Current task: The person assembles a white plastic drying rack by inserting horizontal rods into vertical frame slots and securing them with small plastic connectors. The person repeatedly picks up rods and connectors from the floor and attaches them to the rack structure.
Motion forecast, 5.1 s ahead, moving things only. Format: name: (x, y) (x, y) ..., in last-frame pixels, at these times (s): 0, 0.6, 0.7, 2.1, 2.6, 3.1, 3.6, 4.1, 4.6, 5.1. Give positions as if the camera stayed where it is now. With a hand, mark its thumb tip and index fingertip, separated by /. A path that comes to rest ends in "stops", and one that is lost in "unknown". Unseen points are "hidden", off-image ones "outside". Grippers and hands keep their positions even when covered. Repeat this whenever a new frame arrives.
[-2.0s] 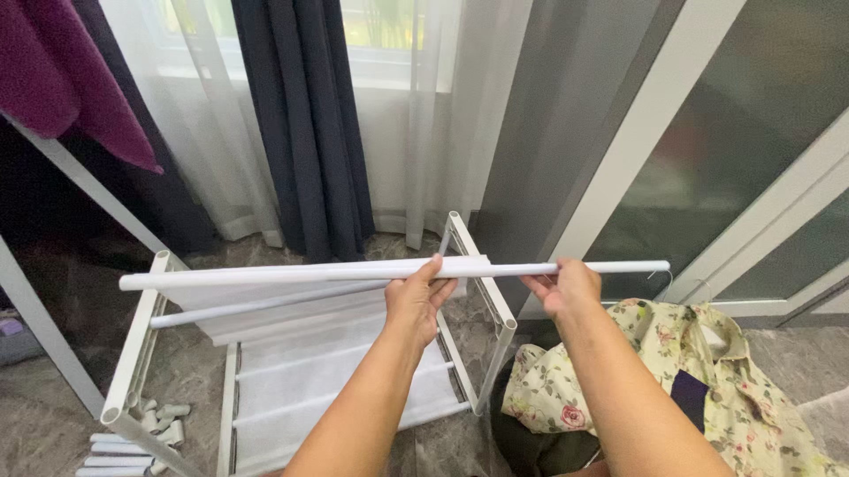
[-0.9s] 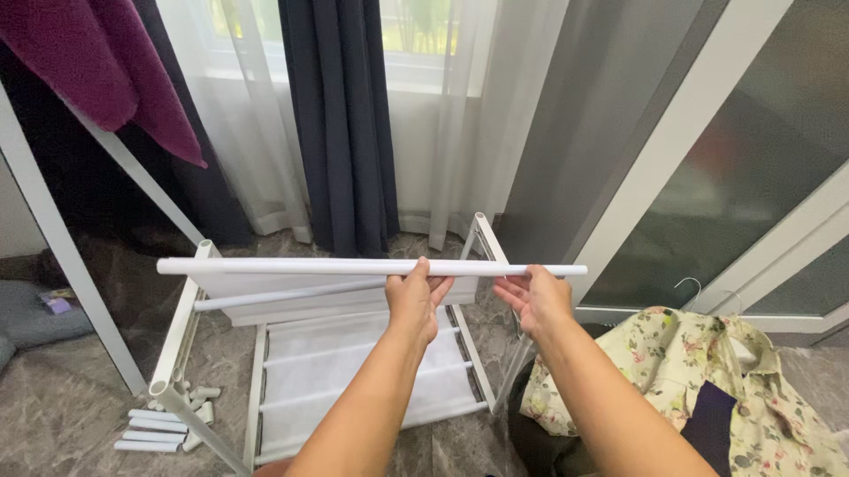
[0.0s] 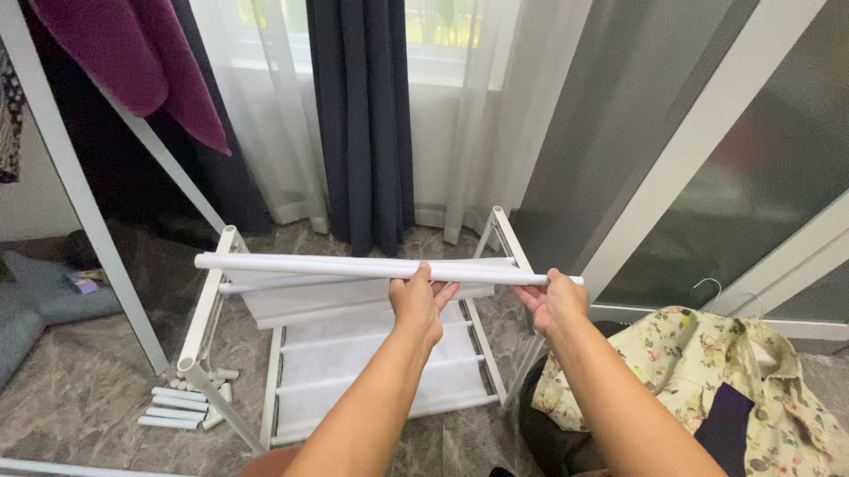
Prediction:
long white rod: (390, 270) (380, 290) (381, 301) (373, 318) (375, 312) (371, 311) (368, 320) (368, 323) (374, 325) (399, 324)
white fabric shelf sheet: (352, 289) (364, 287) (364, 290) (369, 292) (368, 289) (366, 289) (364, 293) (363, 295) (366, 299) (390, 296)
left hand: (424, 265)/(420, 265) (432, 283)/(429, 280) (431, 292)/(418, 286) (425, 304)/(409, 295) (421, 304)/(410, 298) (424, 305)/(408, 299) (423, 310)/(408, 306) (425, 312)/(410, 311) (430, 314)/(417, 308) (349, 313)/(329, 339)
right hand: (552, 272)/(543, 276) (533, 281)/(518, 282) (532, 283)/(516, 285) (526, 289)/(505, 298) (554, 307)/(551, 298) (551, 316)/(546, 303) (549, 313)/(546, 300) (549, 311)/(546, 300) (553, 313)/(553, 302) (413, 301)/(407, 292)

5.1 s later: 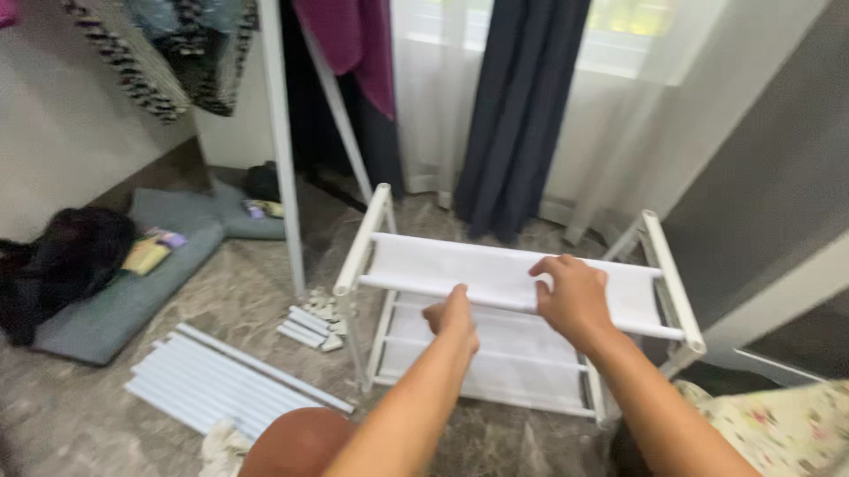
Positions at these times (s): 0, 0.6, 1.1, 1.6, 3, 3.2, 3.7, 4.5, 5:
left hand: (465, 286)/(440, 306) (364, 292)/(346, 272) (356, 288)/(352, 277) (356, 290)/(349, 279) (358, 285)/(346, 277) (359, 284)/(348, 276) (358, 284)/(351, 277) (352, 281)/(346, 274) (348, 278)/(348, 277)
right hand: (540, 285)/(534, 276) (364, 296)/(362, 276) (362, 296)/(359, 285) (359, 302)/(359, 290) (366, 308)/(359, 300) (367, 308)/(357, 297) (371, 309)/(359, 298) (353, 300)/(349, 290) (354, 300)/(355, 290)

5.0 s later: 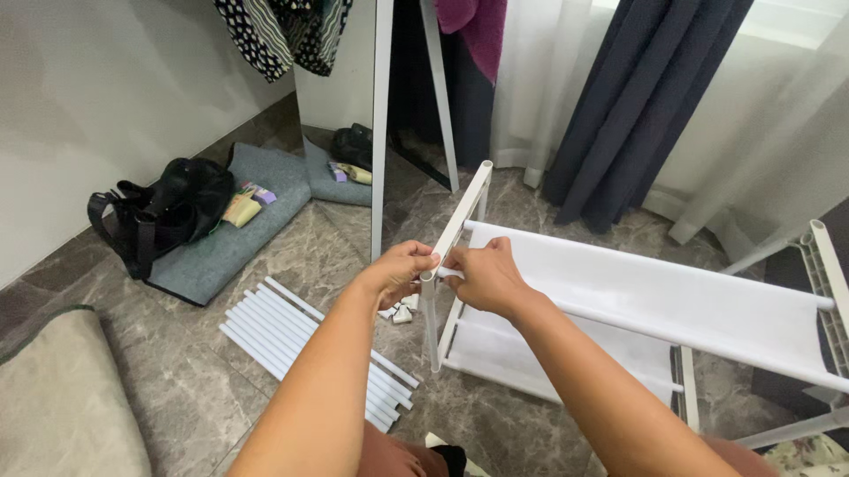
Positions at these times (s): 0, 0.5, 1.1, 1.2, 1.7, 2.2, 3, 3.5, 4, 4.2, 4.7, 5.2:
left hand: (439, 257)/(437, 256) (437, 256)/(441, 260) (444, 255)/(442, 263) (446, 254)/(444, 262) (445, 253)/(443, 261) (447, 256)/(443, 262) (450, 211)/(461, 212) stops
right hand: (448, 284)/(448, 273) (445, 283)/(452, 270) (444, 278)/(450, 270) (447, 279)/(451, 272) (452, 280)/(459, 269) (449, 280)/(453, 270) (467, 233)/(475, 226) (471, 230)/(473, 226) stops

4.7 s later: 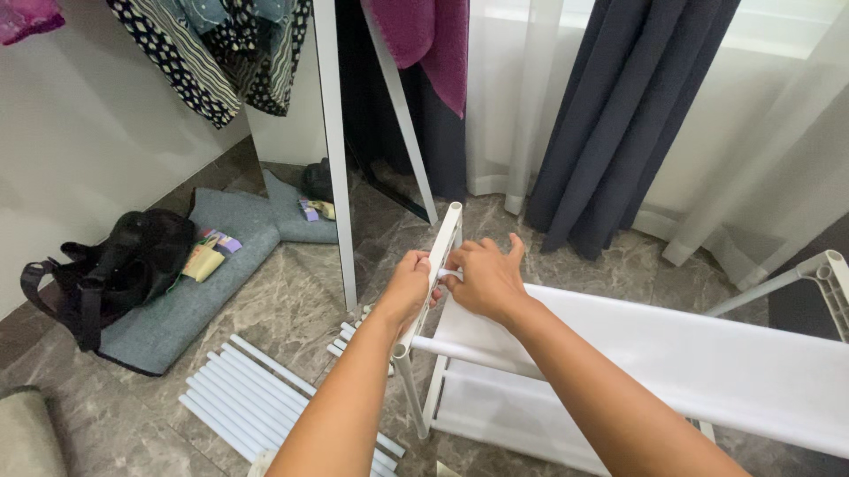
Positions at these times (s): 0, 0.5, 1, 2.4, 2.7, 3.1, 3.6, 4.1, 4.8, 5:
long white rod: (312, 392) (312, 392) (312, 392) (312, 392) (312, 392) (312, 392) (317, 380) (196, 283) (671, 6) outside
long white rod: (641, 311) (640, 308) (642, 307) (611, 268) stops
left hand: (426, 258)/(437, 259) (428, 259)/(438, 260) (433, 259)/(442, 262) (303, 341)/(307, 344) (312, 386)/(317, 391) (330, 409)/(333, 401) (328, 408)/(331, 401) (260, 320)/(253, 310) (493, 224)/(483, 200) (522, 236)/(514, 232)
right hand: (447, 281)/(451, 275) (447, 279)/(449, 273) (446, 283)/(445, 272) (300, 364)/(291, 356) (337, 396)/(331, 395) (365, 405)/(366, 403) (368, 407)/(368, 397) (291, 371)/(294, 354) (557, 220)/(581, 180) (663, 173)/(688, 134)

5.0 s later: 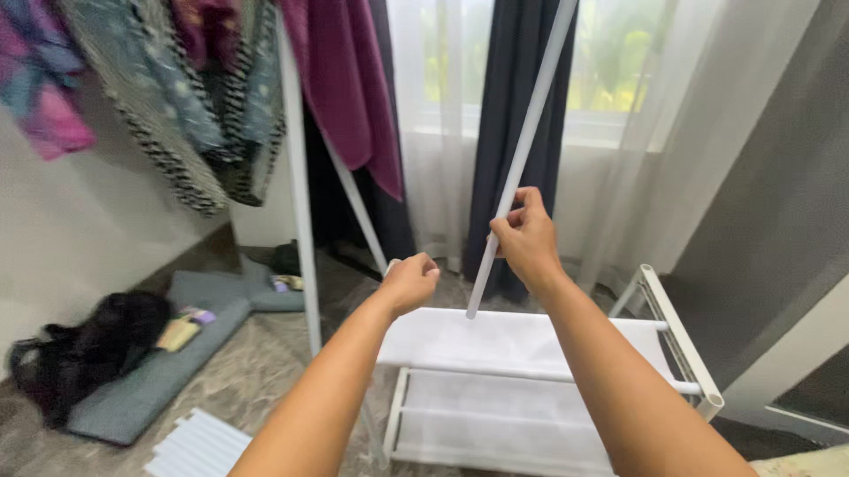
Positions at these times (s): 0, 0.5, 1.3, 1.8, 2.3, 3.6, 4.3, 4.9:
long white rod: (529, 130) (544, 159) (585, 161) (727, 119) outside outside (696, 299) (620, 293)
white fabric shelf sheet: (528, 344) (528, 344) (513, 331) (532, 300) (553, 312) (581, 315) (577, 330) (562, 324)
left hand: (435, 272)/(431, 270) (499, 309)/(497, 314) (522, 309)/(519, 312) (521, 279)/(532, 274) (557, 288)/(563, 279) (597, 283)/(599, 271) (646, 302)/(644, 295) (640, 303)/(641, 291)
right hand: (496, 224)/(507, 203) (531, 229)/(537, 214) (570, 226)/(576, 212) (675, 195)/(693, 174) (796, 190)/(823, 169) (830, 274)/outside (743, 300)/(739, 304) (751, 293)/(732, 300)

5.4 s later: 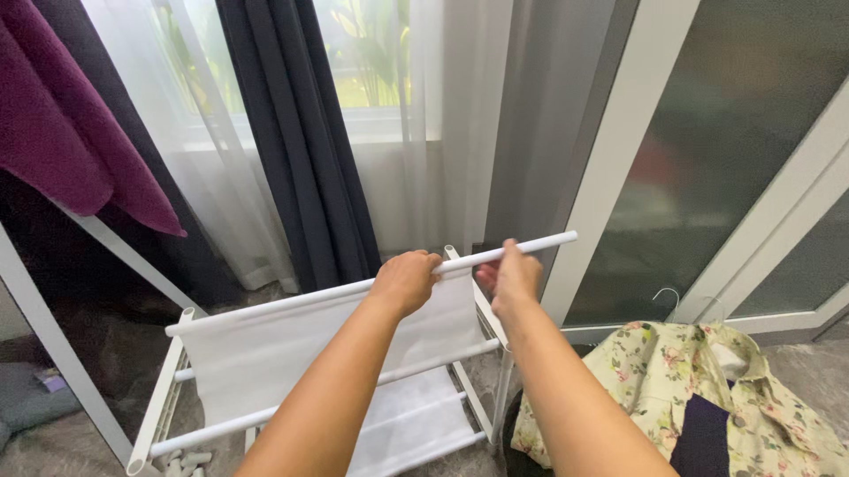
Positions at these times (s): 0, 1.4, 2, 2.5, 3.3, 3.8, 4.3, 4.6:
long white rod: (374, 285) (324, 285) (300, 291) (303, 286) (298, 288) (327, 280) (317, 286) (317, 283)
white fabric shelf sheet: (329, 342) (326, 340) (319, 341) (319, 341) (317, 346) (348, 332) (342, 335) (340, 334)
left hand: (437, 276)/(438, 267) (416, 272)/(426, 257) (428, 259)/(428, 255) (431, 260)/(432, 257) (432, 260)/(431, 260) (272, 302)/(268, 287) (198, 332)/(185, 309) (196, 332)/(187, 319)
right hand: (511, 241)/(499, 253) (460, 244)/(457, 252) (454, 259)/(457, 248) (453, 260)/(452, 253) (454, 265)/(454, 256) (335, 280)/(329, 271) (186, 311)/(191, 301) (167, 322)/(202, 312)

